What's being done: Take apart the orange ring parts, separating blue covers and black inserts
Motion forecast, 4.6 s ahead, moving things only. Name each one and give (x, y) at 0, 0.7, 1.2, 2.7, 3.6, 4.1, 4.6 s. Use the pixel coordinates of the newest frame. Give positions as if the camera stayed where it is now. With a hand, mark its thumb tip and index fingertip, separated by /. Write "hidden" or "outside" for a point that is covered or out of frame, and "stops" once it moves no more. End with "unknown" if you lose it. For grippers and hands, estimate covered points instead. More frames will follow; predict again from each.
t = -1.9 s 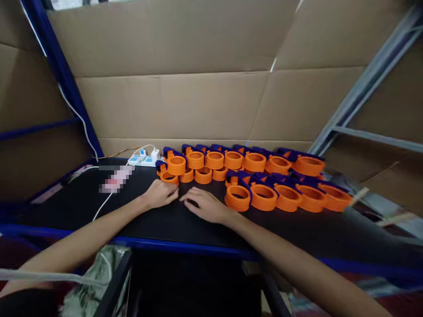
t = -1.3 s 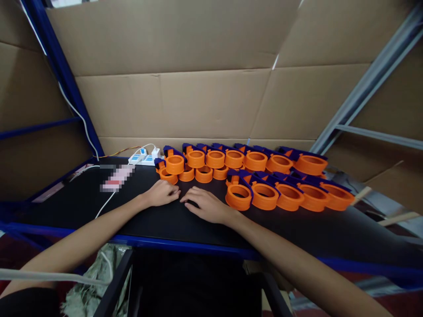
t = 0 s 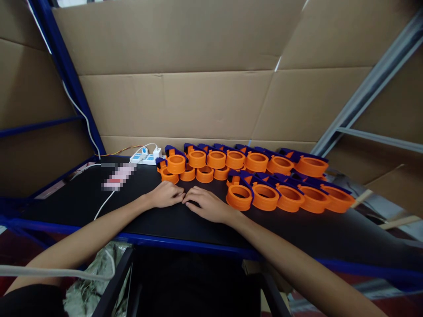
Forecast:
orange tape dispenser ring: (239, 195) (239, 195) (239, 195) (208, 207) (190, 224) (191, 221) (190, 220)
long blue cover: hidden hidden hidden (223, 193) hidden hidden (199, 200)
small blue side cap: hidden hidden hidden (204, 176) (180, 188) (181, 187) (174, 188)
left hand: (183, 195)/(176, 199) (183, 196)/(176, 200) (183, 195)/(177, 199) (179, 249)/(186, 227) (188, 189)/(188, 192) (186, 187)/(189, 190) (179, 188)/(184, 187)
right hand: (188, 204)/(184, 204) (187, 203)/(184, 205) (187, 203)/(183, 204) (214, 230)/(206, 223) (194, 201)/(189, 192) (195, 194)/(191, 194) (199, 185)/(197, 184)

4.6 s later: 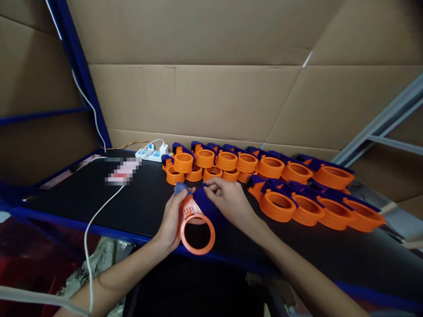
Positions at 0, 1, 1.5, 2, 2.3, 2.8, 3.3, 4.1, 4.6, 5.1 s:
orange tape dispenser ring: (196, 227) (199, 275) (198, 274) (195, 268) (202, 246) (200, 250) (197, 260) (200, 263) (198, 260) (200, 263)
long blue cover: (208, 206) hidden hidden (145, 192) stops
small blue side cap: (180, 189) (188, 223) (188, 217) (182, 209) (195, 197) (198, 202) (204, 196) (197, 201) stops
silver metal blade: hidden hidden hidden hidden (182, 191) (187, 197) (191, 201) (197, 207) (221, 213) (223, 217)
black plastic insert: hidden hidden hidden hidden hidden hidden (192, 206) (196, 211) (196, 208) (202, 210)
left hand: (186, 190)/(190, 189) (190, 222)/(215, 211) (187, 218)/(214, 206) (180, 199)/(208, 199) (184, 195)/(196, 199) (192, 198)/(192, 206) (196, 201)/(194, 207) (204, 209)/(202, 212) (201, 206)/(200, 208) (204, 208)/(202, 211)

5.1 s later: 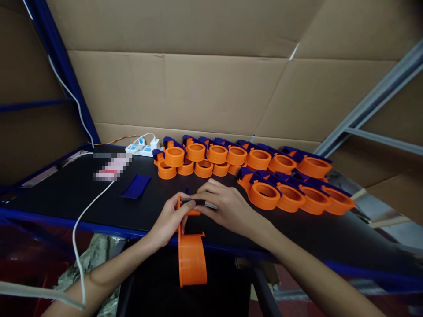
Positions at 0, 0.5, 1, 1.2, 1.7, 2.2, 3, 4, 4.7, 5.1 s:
orange tape dispenser ring: (192, 251) (190, 251) (190, 250) (190, 250) (190, 250) (218, 225) (239, 191) stops
orange tape dispenser ring: (263, 195) (263, 195) (263, 195) (263, 195) (263, 195) (263, 195) hidden (266, 190) (224, 244) (220, 272)
small blue side cap: hidden hidden hidden hidden hidden hidden hidden hidden (191, 206) (203, 221)
black plastic insert: (192, 202) (209, 195) stops
left hand: (195, 200)/(194, 203) (193, 200)/(193, 201) (193, 200)/(193, 203) (194, 200)/(194, 203) (193, 200)/(193, 203) (188, 195)/(193, 188) (200, 210)/(205, 207) (200, 211)/(207, 209) (189, 201)/(205, 197) (203, 219)/(209, 214)
right hand: (199, 206)/(192, 200) (211, 197)/(209, 194) (211, 200)/(206, 196) (212, 202)/(206, 196) (211, 197)/(206, 191) (216, 241)/(214, 198) (242, 192)/(244, 172) (264, 194)/(261, 178) (236, 267)/(221, 213) (219, 233)/(208, 221)

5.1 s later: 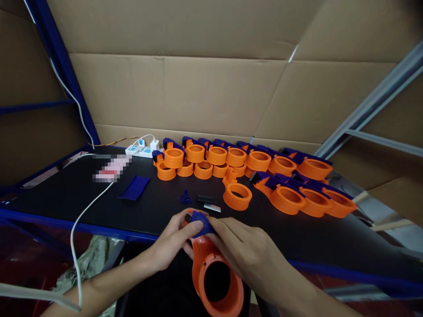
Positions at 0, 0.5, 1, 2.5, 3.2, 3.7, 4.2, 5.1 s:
orange tape dispenser ring: (215, 275) (218, 278) (217, 269) (213, 265) (197, 282) stops
long blue cover: hidden hidden hidden (219, 194) (139, 185) (138, 186) (129, 187) (123, 190)
small blue side cap: (200, 223) (196, 220) (193, 216) (181, 213) (181, 237) (181, 231) (185, 231) (185, 231)
left hand: (200, 221)/(207, 216) (195, 217)/(201, 228) (193, 214)/(199, 225) (181, 211)/(196, 206) (175, 230)/(198, 226) (175, 223)/(197, 223) (178, 222)/(202, 223) (179, 221)/(202, 226)
right hand: (216, 235)/(206, 223) (220, 232)/(205, 228) (211, 223)/(207, 230) (206, 173)/(202, 173) (143, 174)/(143, 173) (142, 176)/(138, 177) (142, 187)/(144, 186) (132, 192)/(133, 193)

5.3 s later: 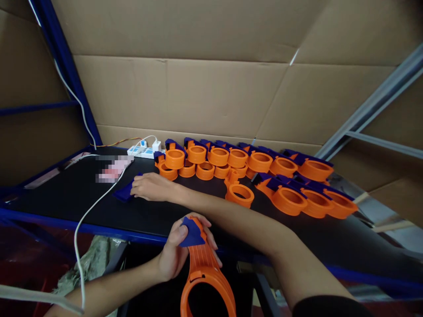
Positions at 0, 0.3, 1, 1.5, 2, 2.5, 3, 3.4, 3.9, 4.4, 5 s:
orange tape dispenser ring: (206, 284) (204, 278) (198, 253) (193, 255) (194, 257) (195, 256) (195, 257) (196, 257) (195, 258) (196, 258) (202, 253)
long blue cover: (126, 191) (130, 187) (134, 185) stops
small blue side cap: (192, 232) (186, 220) (181, 197) (191, 182) (187, 192) stops
silver metal blade: hidden hidden (172, 195) (173, 196) (183, 199) (214, 206) (209, 205) (208, 205) (214, 209) stops
black plastic insert: hidden hidden hidden hidden (187, 205) (186, 203) (186, 204) (187, 205) (190, 207) (208, 193) (203, 186)
left hand: (185, 223)/(206, 226) (176, 209)/(201, 214) (177, 193)/(181, 206) (180, 193)/(184, 202) (189, 201)/(189, 205) (190, 201)/(190, 201) (190, 202)/(190, 202) (191, 203)/(191, 202) (195, 205)/(194, 204) (195, 204)/(194, 204) (191, 202)/(193, 203)
right hand: (134, 195)/(135, 194) (144, 182)/(138, 182) (187, 205)/(184, 198) (193, 178)/(192, 177) (188, 179)/(185, 181) (221, 204)/(219, 206) (219, 206)/(217, 208) (216, 208)/(215, 210) (216, 210)/(208, 202) (213, 199)/(208, 193) (205, 256)/(199, 204)

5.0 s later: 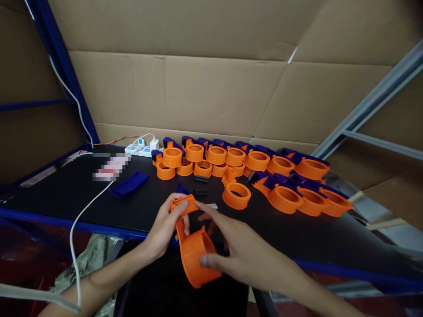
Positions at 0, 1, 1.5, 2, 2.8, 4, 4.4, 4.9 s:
orange tape dispenser ring: (198, 251) (263, 193) stops
orange tape dispenser ring: (284, 199) (284, 199) (289, 197) (296, 192) (205, 248) (204, 247) (183, 252) (184, 249)
long blue cover: hidden hidden hidden (281, 169) hidden (217, 201) (163, 168) (132, 181)
left hand: (188, 200)/(190, 201) (186, 200)/(194, 204) (187, 202)/(196, 207) (192, 208)/(201, 201) (190, 205)/(191, 202) (183, 200)/(193, 196) (182, 198)/(193, 199) (184, 197)/(191, 198)
right hand: (201, 253)/(196, 202) (275, 185)/(279, 175) (281, 193)/(286, 181) (280, 196)/(293, 170) (207, 213)/(196, 202) (209, 180)/(205, 176) (160, 145)/(158, 143) (141, 166)/(141, 170)

